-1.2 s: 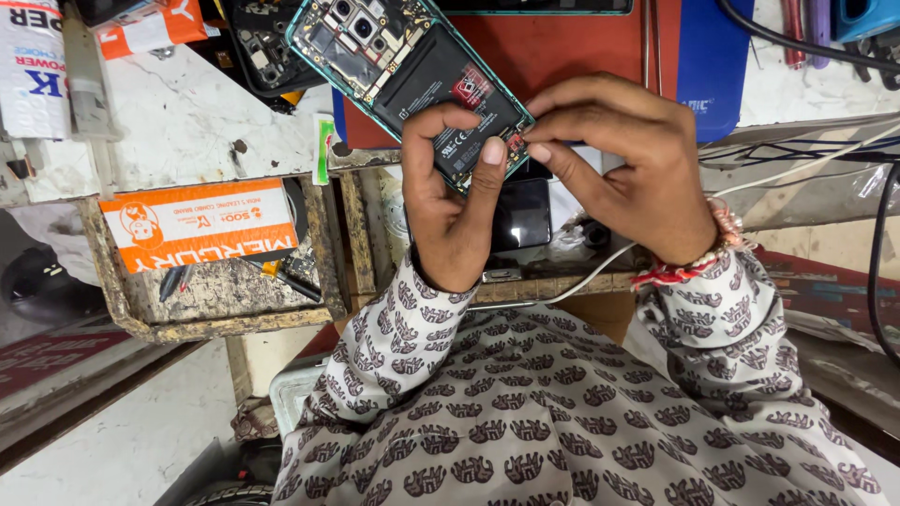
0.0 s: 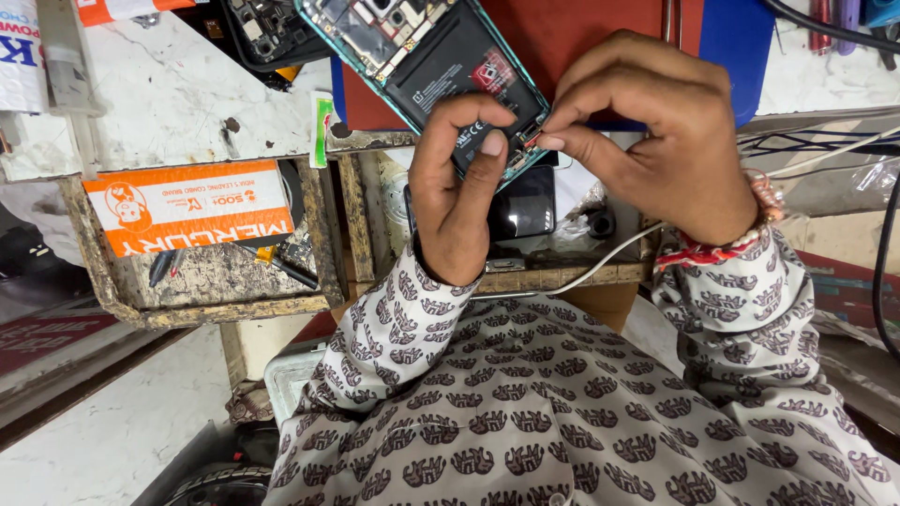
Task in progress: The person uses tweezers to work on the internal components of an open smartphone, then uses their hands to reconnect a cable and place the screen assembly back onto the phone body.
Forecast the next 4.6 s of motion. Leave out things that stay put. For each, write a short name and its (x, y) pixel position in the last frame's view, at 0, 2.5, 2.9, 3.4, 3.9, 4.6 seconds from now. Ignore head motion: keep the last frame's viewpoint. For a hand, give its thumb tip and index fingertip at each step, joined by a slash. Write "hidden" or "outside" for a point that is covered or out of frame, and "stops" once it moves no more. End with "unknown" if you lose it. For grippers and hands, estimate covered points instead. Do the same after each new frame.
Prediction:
teal smartphone with open back: (425, 67) (402, 76) (417, 80) (433, 129) (462, 146) (443, 194)
left hand: (496, 137)/(502, 127) (473, 146)/(479, 130) (483, 153)/(491, 136) (508, 239)/(518, 163) (527, 263)/(399, 181) (487, 312)/(467, 93)
right hand: (539, 139)/(562, 119) outside (548, 170)/(551, 104) (578, 180)/(582, 130) (614, 191)/(625, 141) (614, 195)/(600, 170)

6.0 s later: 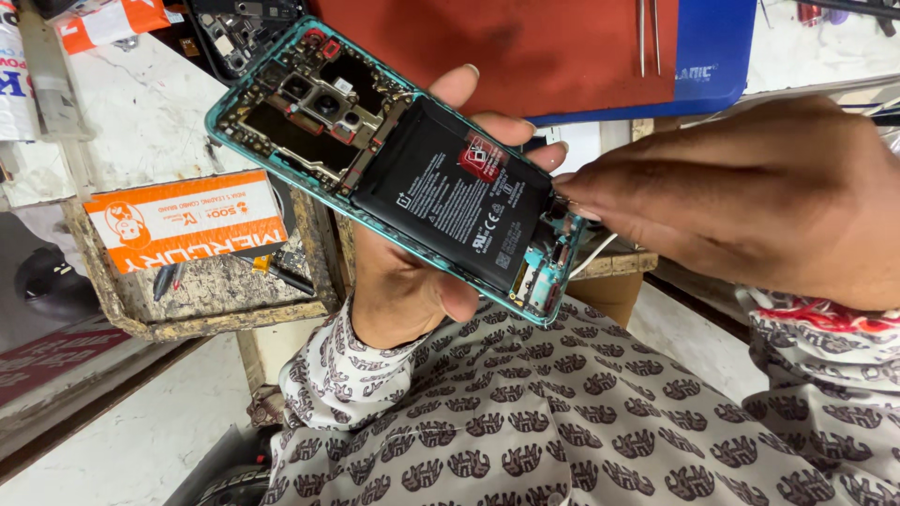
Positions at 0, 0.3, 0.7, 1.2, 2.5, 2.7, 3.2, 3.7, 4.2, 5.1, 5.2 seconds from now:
teal smartphone with open back: (401, 171) (403, 170) (404, 190) (405, 203) (392, 283) (392, 292) (397, 291) (396, 297) (401, 276) (411, 284) (401, 278)
left hand: (449, 320)/(457, 77) (442, 319)/(464, 79) (440, 349)/(466, 79) (438, 357)/(461, 97) (451, 396)/(434, 215) (460, 389)/(430, 234) (457, 383)/(435, 246) (464, 378)/(428, 252) (453, 399)/(452, 191) (502, 399)/(451, 222) (497, 398)/(446, 215)
right hand: (600, 230)/(583, 178) (608, 231)/(587, 185) (607, 210)/(589, 181) (601, 208)/(603, 188) (619, 267)/(607, 236) (617, 281)/(601, 245) (617, 284)/(601, 249) (619, 296)/(599, 261) (589, 279)/(584, 237) (572, 259)/(572, 221) (576, 261)/(568, 221)

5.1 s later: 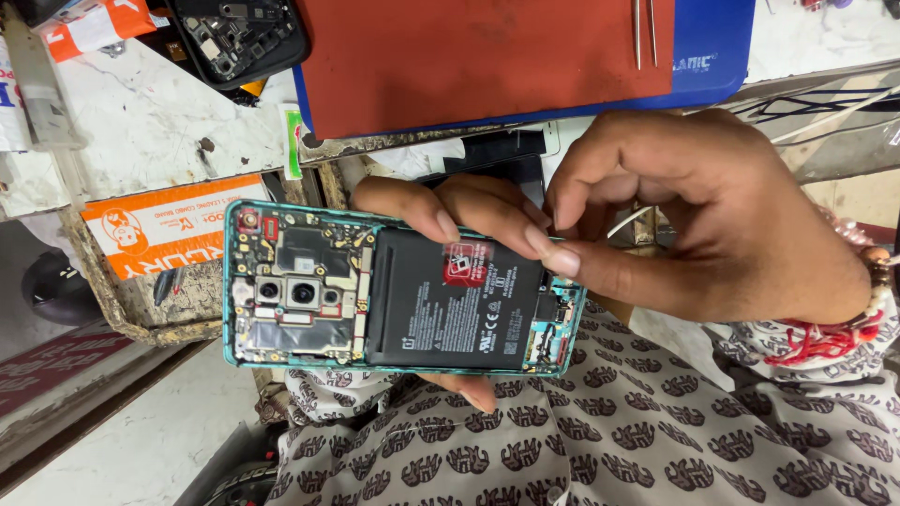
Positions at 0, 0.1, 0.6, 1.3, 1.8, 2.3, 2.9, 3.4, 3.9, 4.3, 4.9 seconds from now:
teal smartphone with open back: (404, 292) (393, 287) (405, 292) (414, 300) (405, 282) (417, 296) (420, 304) (419, 306) (419, 301) (427, 306) (463, 276)
left hand: (499, 405)/(441, 231) (494, 404)/(435, 225) (508, 396)/(442, 228) (515, 400)/(439, 242) (493, 395)/(430, 229) (496, 375)/(437, 257) (510, 359)/(445, 282) (509, 354)/(447, 285) (513, 348)/(449, 267) (526, 339)/(465, 277) (520, 317)/(470, 245)
right hand: (567, 262)/(566, 225) (571, 266)/(562, 225) (557, 271)/(562, 220) (549, 274)/(566, 245) (585, 252)/(573, 212) (610, 275)/(600, 230) (610, 289)/(604, 247) (618, 277)/(603, 237) (594, 268)/(588, 221) (588, 237)/(593, 209) (598, 211)/(643, 194)

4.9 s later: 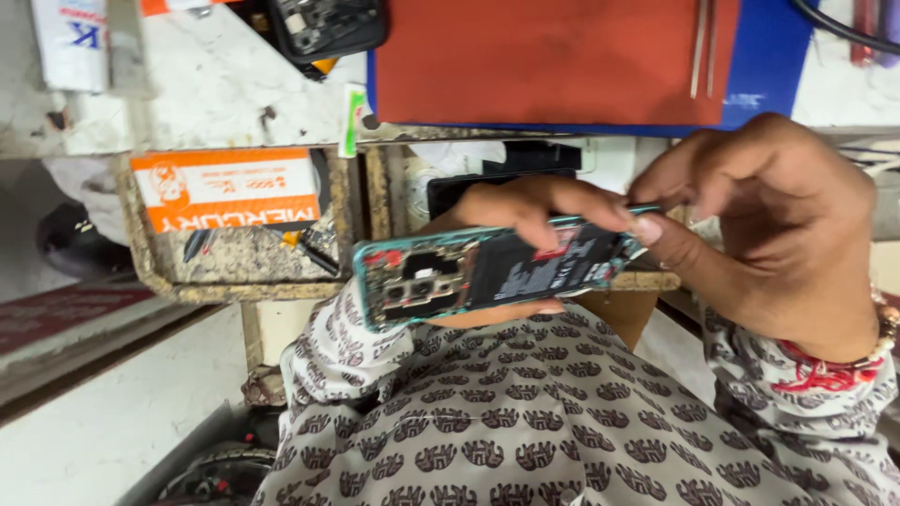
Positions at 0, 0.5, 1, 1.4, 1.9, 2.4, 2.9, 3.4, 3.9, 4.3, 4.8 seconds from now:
teal smartphone with open back: (506, 266) (483, 227) (507, 223) (511, 224) (529, 236) (529, 242) (531, 242) (527, 233) (538, 240) (516, 222) (525, 214)
left hand: (555, 312)/(527, 233) (535, 344)/(548, 132) (541, 352)/(573, 140) (537, 357)/(570, 154) (543, 360)/(549, 284) (539, 376)/(575, 266) (537, 375)/(589, 185) (542, 363)/(578, 183) (544, 359)/(545, 277) (557, 344)/(578, 143) (578, 297)/(565, 118)
right hand: (644, 220)/(695, 206) (640, 175)/(678, 136) (500, 282)/(521, 236) (519, 281)/(524, 245) (523, 299)/(522, 270) (527, 291)/(546, 248) (544, 307)/(542, 294) (532, 291)/(540, 279) (549, 290)/(545, 274) (524, 304)/(535, 264) (515, 328)/(534, 263)

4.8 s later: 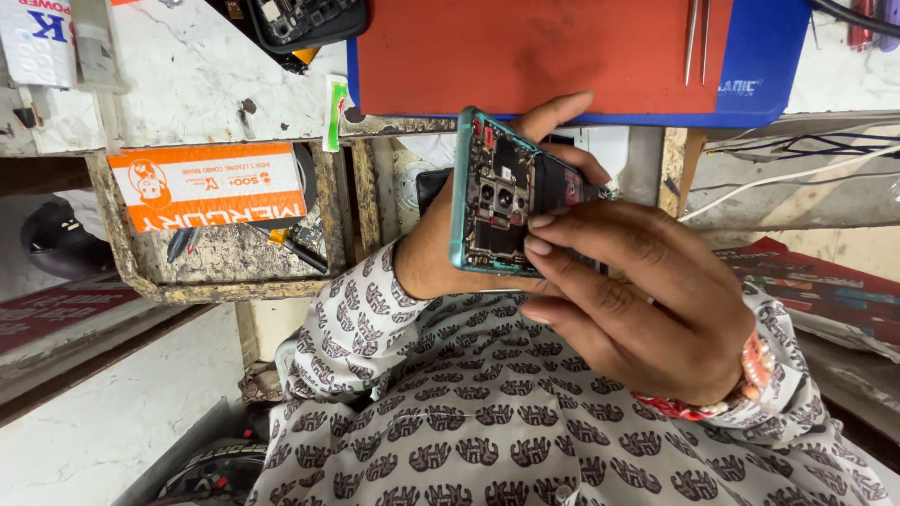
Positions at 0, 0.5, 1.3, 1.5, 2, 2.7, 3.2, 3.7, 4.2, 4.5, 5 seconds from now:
teal smartphone with open back: (526, 201) (517, 204) (528, 243) (523, 258) (529, 276) (519, 272) (499, 302) (594, 389) hidden hidden hidden
left hand: (578, 286)/(568, 103) (574, 265)/(559, 101) (580, 241)/(529, 106) (571, 244)/(524, 121) (566, 227)/(517, 141) (548, 223)/(498, 132) (498, 245)/(505, 201) (643, 358)/(502, 428) (701, 472)/outside (625, 411)/(615, 394) (495, 262)/(515, 179)
right hand: (515, 317)/(536, 250) (505, 294)/(546, 242) (581, 307)/(588, 265) (576, 301)/(586, 274) (574, 318)/(591, 293) (571, 306)/(580, 286) (538, 382)/(548, 378) (600, 446)/(615, 465) (593, 453)/(615, 454) (584, 458)/(609, 447) (583, 447)/(617, 417)

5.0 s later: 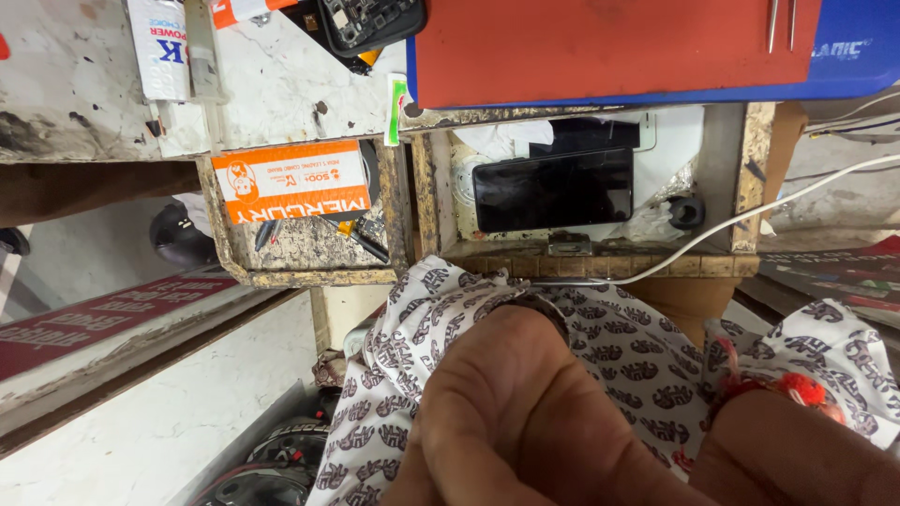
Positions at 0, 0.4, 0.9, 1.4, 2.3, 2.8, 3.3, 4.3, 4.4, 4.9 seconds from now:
teal smartphone with open back: hidden (540, 295) (509, 242) (512, 234) (484, 139) (413, 115) (386, 110) (446, 109) (435, 114) (393, 143)
left hand: (491, 243)/(513, 159) (470, 217)/(523, 127) (487, 183)/(513, 132) (648, 214)/(457, 172) (534, 211)/(437, 80) (370, 177)/(396, 123) (349, 169)/(375, 119) (378, 167)/(437, 164) (376, 165)/(424, 181) (366, 193)/(405, 147)
right hand: (559, 431)/(592, 402) (541, 412)/(567, 383) (559, 316)/(550, 319) (581, 292)/(556, 299) (553, 125)/(576, 63) (481, 125)/(489, 47) (450, 188)/(464, 4) (470, 169)/outside (464, 169)/(536, 12) (457, 194)/(470, 88)

